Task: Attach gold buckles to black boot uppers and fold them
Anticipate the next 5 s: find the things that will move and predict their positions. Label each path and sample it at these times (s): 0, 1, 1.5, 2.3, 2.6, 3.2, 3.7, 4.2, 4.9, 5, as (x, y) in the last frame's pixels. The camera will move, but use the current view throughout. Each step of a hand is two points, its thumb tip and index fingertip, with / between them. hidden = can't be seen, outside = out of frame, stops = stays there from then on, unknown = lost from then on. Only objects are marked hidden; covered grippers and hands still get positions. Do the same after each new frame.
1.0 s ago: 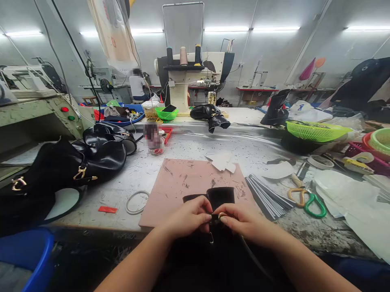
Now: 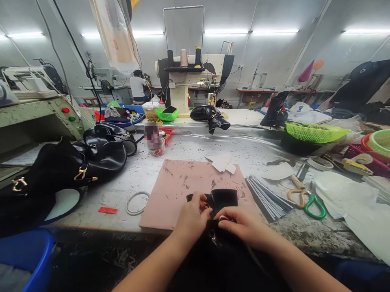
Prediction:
left hand: (207, 208)/(206, 203) (204, 203)/(208, 201) (209, 219)/(207, 215) (207, 214)/(214, 216) (205, 213)/(208, 209) (210, 218)/(214, 213) (211, 215)/(211, 210) (211, 214)/(209, 211) (215, 212)/(221, 213) (217, 212)/(224, 213)
right hand: (218, 224)/(214, 225) (216, 219)/(216, 222) (214, 212)/(222, 215) (216, 217)/(215, 218) (216, 220)/(219, 219) (215, 216)/(215, 209) (220, 215)/(219, 216) (222, 214)/(219, 214) (222, 219)/(226, 219) (224, 217)/(228, 220)

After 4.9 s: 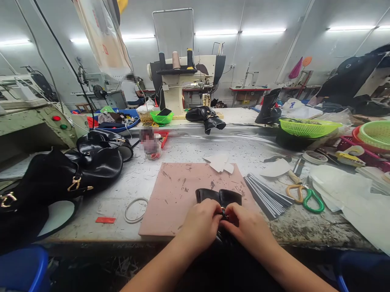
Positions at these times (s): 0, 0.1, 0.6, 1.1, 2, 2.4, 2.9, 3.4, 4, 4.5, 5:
left hand: (217, 215)/(222, 216) (218, 215)/(225, 215) (221, 223)/(225, 208) (223, 217)/(219, 212) (213, 219)/(218, 212) (214, 219)/(217, 202) (210, 214)/(213, 213) (212, 209)/(217, 209) (218, 209)/(214, 213) (219, 213)/(214, 214) (221, 213)/(218, 211)
right hand: (224, 221)/(228, 221) (226, 220)/(230, 222) (229, 215)/(237, 215) (221, 225)/(223, 221) (227, 226)/(222, 209) (221, 217)/(214, 200) (220, 214)/(221, 210) (221, 218)/(220, 213) (222, 219)/(220, 209) (226, 223)/(219, 208) (223, 220)/(216, 203)

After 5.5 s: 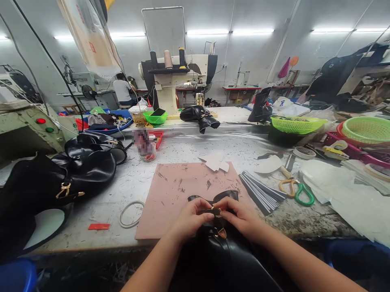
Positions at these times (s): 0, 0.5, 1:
right hand: (220, 212)/(214, 210) (219, 226)/(225, 235) (222, 211)/(217, 205)

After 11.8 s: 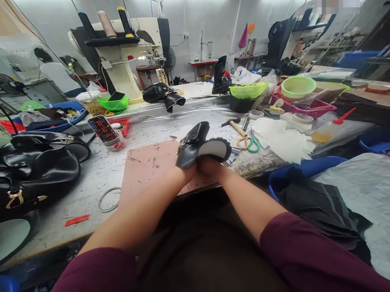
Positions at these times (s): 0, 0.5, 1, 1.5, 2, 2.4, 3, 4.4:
black boot upper with gold buckle: (200, 147) (193, 147) (181, 148) (159, 149) (151, 151) (152, 160) hidden (163, 188)
right hand: (191, 165)/(190, 161) (191, 169)/(191, 164) (180, 175)/(180, 170) (191, 159)/(186, 136) (179, 164)/(173, 138) (177, 163)/(168, 141) (195, 146)/(192, 147) (180, 163)/(177, 162)

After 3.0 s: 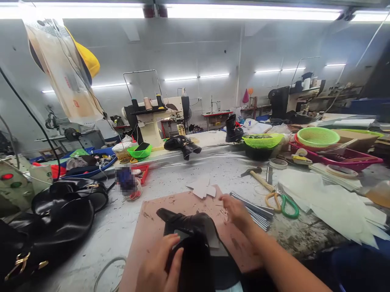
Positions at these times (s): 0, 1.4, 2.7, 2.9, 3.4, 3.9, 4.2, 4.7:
black boot upper with gold buckle: hidden (190, 281) (194, 287) (184, 286) (186, 280) (184, 285) stops
right hand: (221, 202)/(217, 202) (211, 240)/(207, 239) unknown

